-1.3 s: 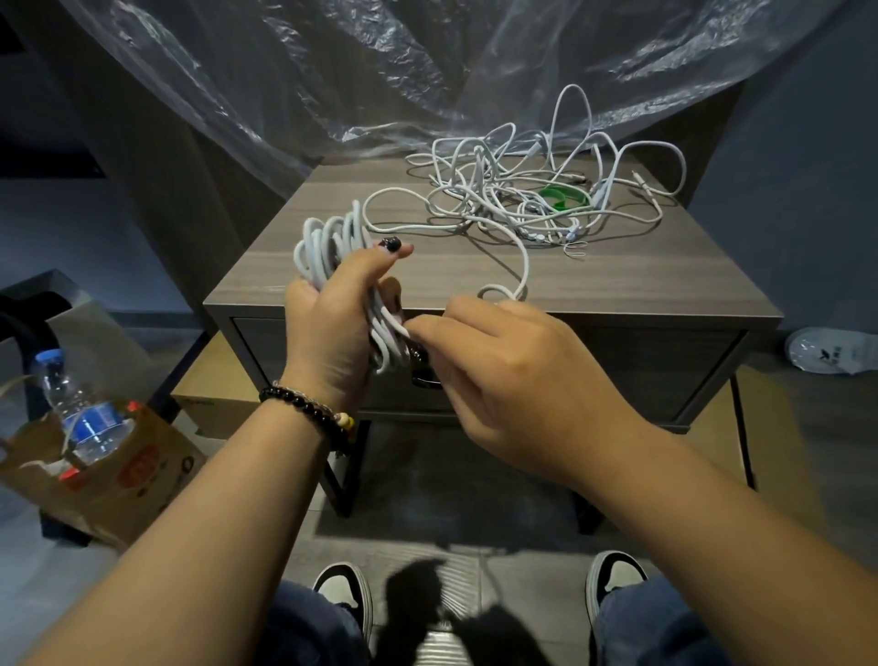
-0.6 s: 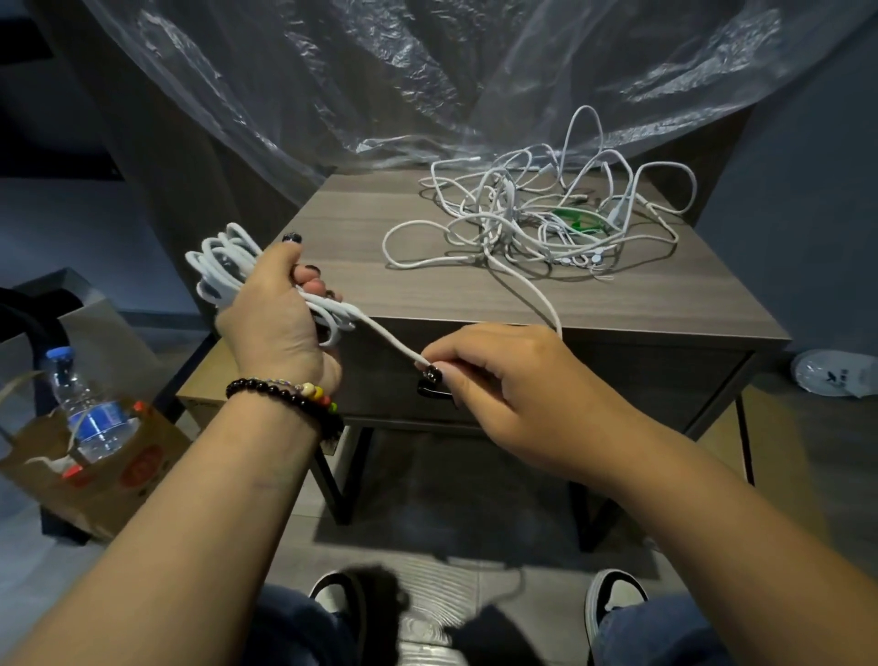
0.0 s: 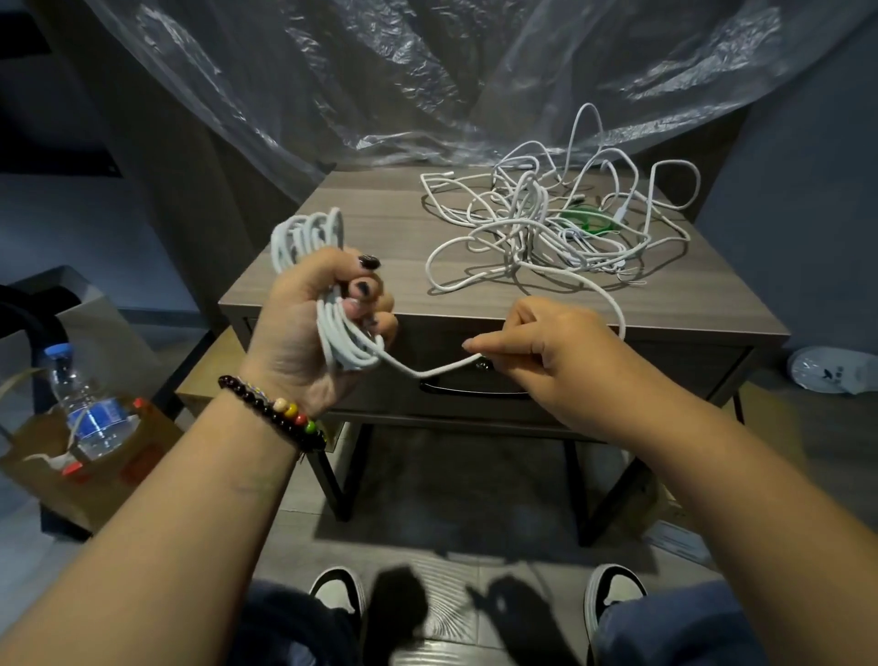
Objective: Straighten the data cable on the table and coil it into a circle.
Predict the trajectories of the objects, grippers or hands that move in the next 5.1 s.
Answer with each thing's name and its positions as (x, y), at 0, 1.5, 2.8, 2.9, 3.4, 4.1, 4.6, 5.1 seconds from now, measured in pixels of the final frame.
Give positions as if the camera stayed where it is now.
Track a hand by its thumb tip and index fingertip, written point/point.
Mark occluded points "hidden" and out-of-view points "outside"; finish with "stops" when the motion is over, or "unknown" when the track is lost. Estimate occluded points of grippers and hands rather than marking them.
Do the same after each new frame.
long white data cable: (333, 309) (393, 282) (332, 254) (351, 260) (359, 266) (358, 247) (442, 299) (382, 267)
left hand: (374, 271)/(356, 269) (436, 318)/(455, 312) (384, 262)/(370, 271) (397, 276)/(393, 283) (410, 286)/(404, 297) (409, 266)/(404, 274) (478, 339)/(480, 302) (446, 319)/(444, 292)
right hand: (487, 357)/(455, 337) (530, 303)/(514, 294) (533, 235)/(533, 240) (519, 199)/(518, 209) outside (571, 216)/(564, 218) (591, 383)/(517, 253) (516, 317)/(516, 308)

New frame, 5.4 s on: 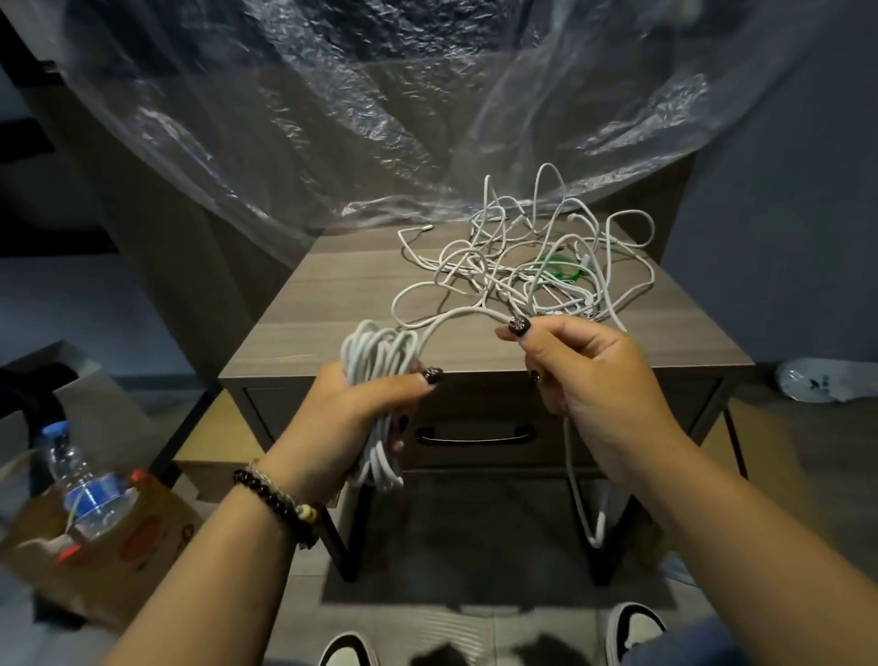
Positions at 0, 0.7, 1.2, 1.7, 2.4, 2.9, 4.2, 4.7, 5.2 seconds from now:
long white data cable: (380, 357) (409, 366) (338, 330) (279, 340) (324, 406) (397, 426) (420, 396) (363, 345) (394, 355)
left hand: (434, 391)/(427, 380) (465, 402)/(482, 345) (397, 320)/(399, 337) (317, 308)/(326, 333) (338, 297)/(345, 334) (447, 377)/(481, 392) (475, 420)/(453, 417) (411, 333)/(403, 354) (450, 348)/(441, 363)
right hand: (515, 334)/(499, 336) (474, 372)/(469, 402) (470, 385)/(454, 421) (417, 451)/(384, 482) (475, 437)/(480, 459) (480, 389)/(483, 387) (515, 355)/(504, 359) (491, 379)/(457, 365) (489, 374)/(469, 347)

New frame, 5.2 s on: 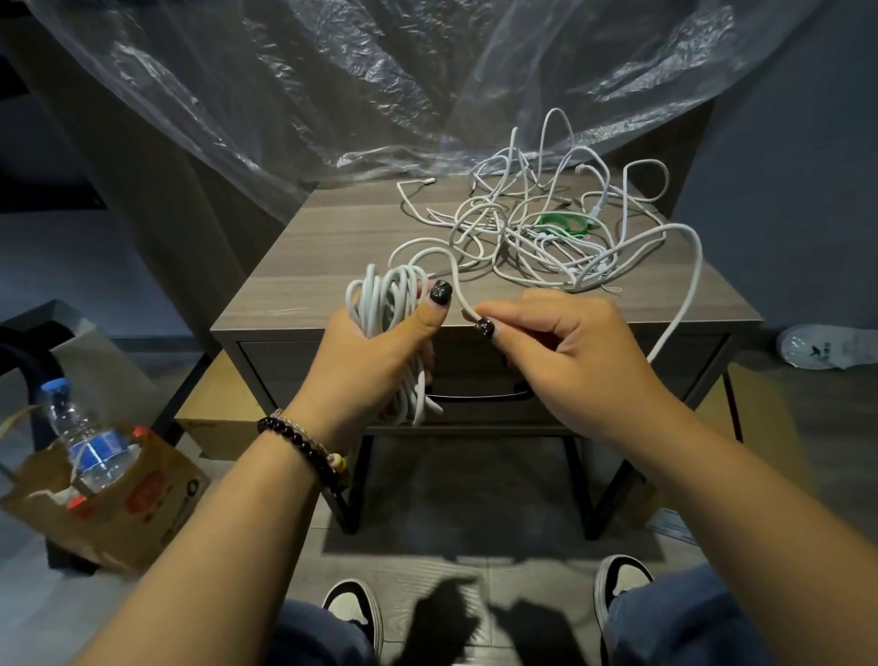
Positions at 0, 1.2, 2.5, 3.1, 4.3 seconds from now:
long white data cable: (390, 302) (337, 287) (298, 274) (407, 318) (340, 290)
left hand: (448, 293)/(438, 311) (407, 296)/(403, 276) (357, 250)/(349, 267) (467, 355)/(438, 330) (388, 299)/(377, 281)
right hand: (489, 323)/(469, 296) (485, 329)/(479, 352) (451, 414)/(443, 423) (465, 358)/(451, 368) (504, 328)/(493, 321)

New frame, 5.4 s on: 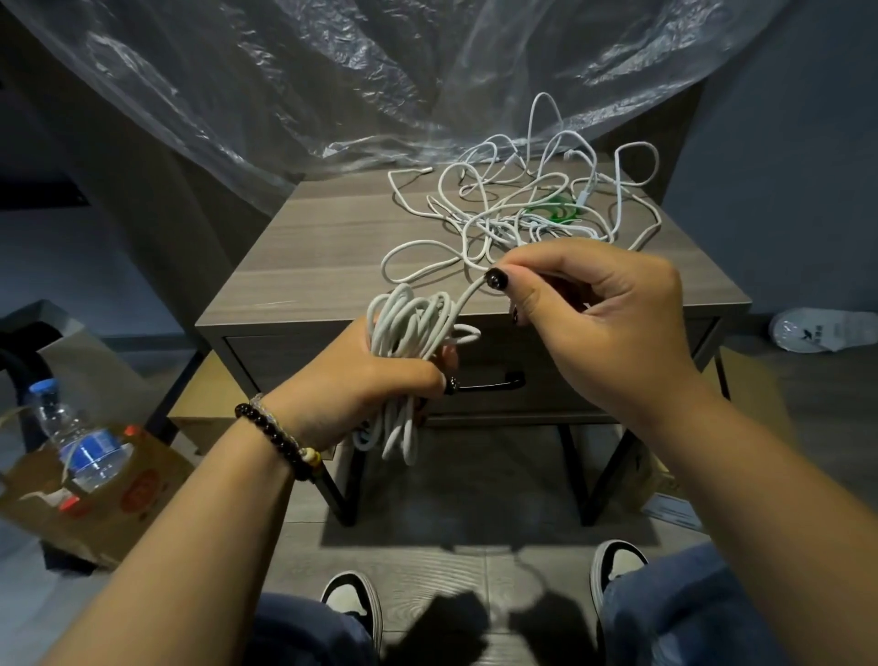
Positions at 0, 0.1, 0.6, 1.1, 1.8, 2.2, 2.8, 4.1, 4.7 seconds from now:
long white data cable: (410, 330) (415, 338) (323, 276) (331, 275) (316, 268) (329, 275) (254, 302) (277, 316) (303, 339)
left hand: (445, 392)/(453, 361) (452, 407)/(457, 368) (373, 325)/(391, 298) (387, 330)/(430, 258) (378, 289)/(397, 264) (391, 267)/(392, 299) (231, 230)/(236, 271) (281, 239)/(284, 264) (325, 248)/(332, 281)
right hand: (506, 265)/(494, 260) (508, 264)/(499, 256) (505, 258)/(491, 272) (484, 292)/(467, 308) (455, 328)/(449, 350) (443, 339)/(431, 358) (477, 323)/(478, 340) (426, 354)/(411, 347) (443, 359)/(449, 360)

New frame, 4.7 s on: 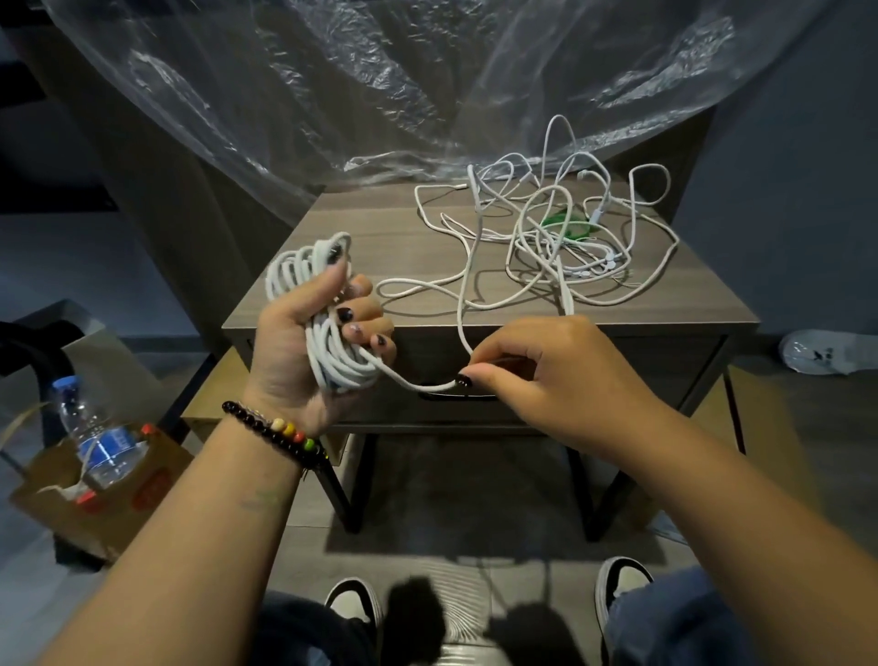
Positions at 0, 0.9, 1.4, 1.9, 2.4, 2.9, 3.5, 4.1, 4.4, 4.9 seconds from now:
long white data cable: (331, 343) (405, 368) (428, 389) (353, 277) (382, 295) (388, 303) (381, 295) (326, 291) (345, 329) (330, 345)
left hand: (357, 258)/(360, 289) (446, 328)/(459, 350) (482, 373)/(501, 366) (415, 304)/(397, 296) (439, 320)/(466, 295) (454, 349)/(474, 315) (443, 325)/(432, 317) (389, 279)/(379, 291) (350, 268)/(352, 300) (365, 282)/(335, 308)
right hand: (460, 367)/(466, 368) (502, 326)/(496, 322) (491, 326)/(490, 321) (507, 306)/(501, 303) (507, 304)/(497, 296) (473, 358)/(457, 351) (460, 360)/(450, 359) (479, 365)/(443, 342) (494, 334)/(489, 321) (536, 313)/(526, 291)

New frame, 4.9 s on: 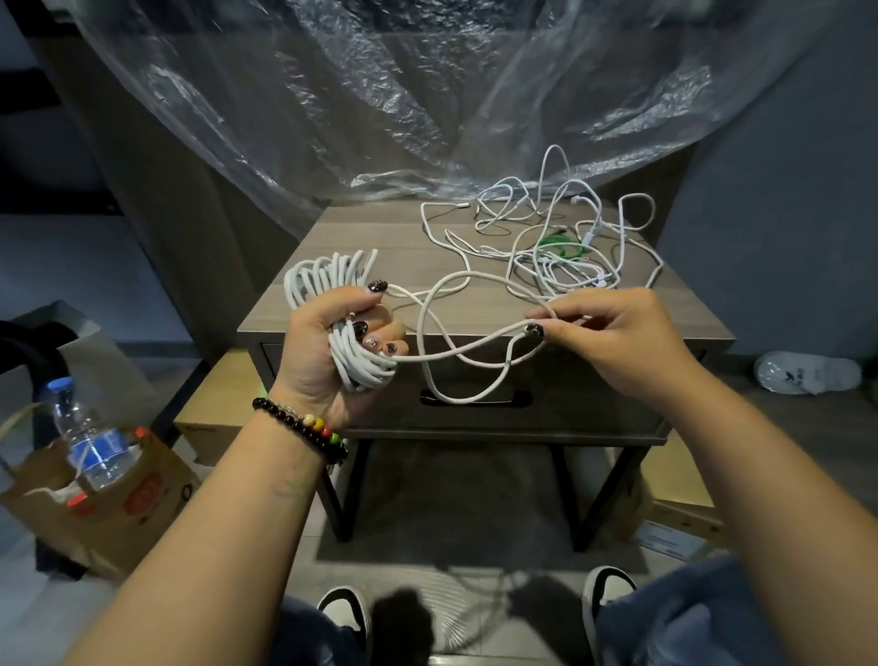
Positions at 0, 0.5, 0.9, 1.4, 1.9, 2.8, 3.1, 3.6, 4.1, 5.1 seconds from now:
long white data cable: (350, 346) (326, 289) (308, 289) (339, 334) (357, 334) (381, 346) (326, 333) (333, 345) (389, 311) (433, 350)
left hand: (387, 290)/(359, 312) (370, 307)/(359, 318) (359, 303)/(343, 307) (368, 293)/(369, 306) (381, 288)/(377, 289) (402, 300)/(404, 312) (338, 274)/(326, 296) (367, 283)/(352, 289) (439, 343)/(437, 339) (478, 395)/(492, 389)
right hand: (536, 323)/(528, 303) (533, 190)/(526, 197) (613, 95)/(607, 89) (493, 271)/(474, 248) (452, 366)/(444, 384) (437, 375)/(426, 384) (442, 408)/(413, 422) (494, 391)/(475, 407) (468, 401)/(474, 410) (488, 371)/(491, 370)

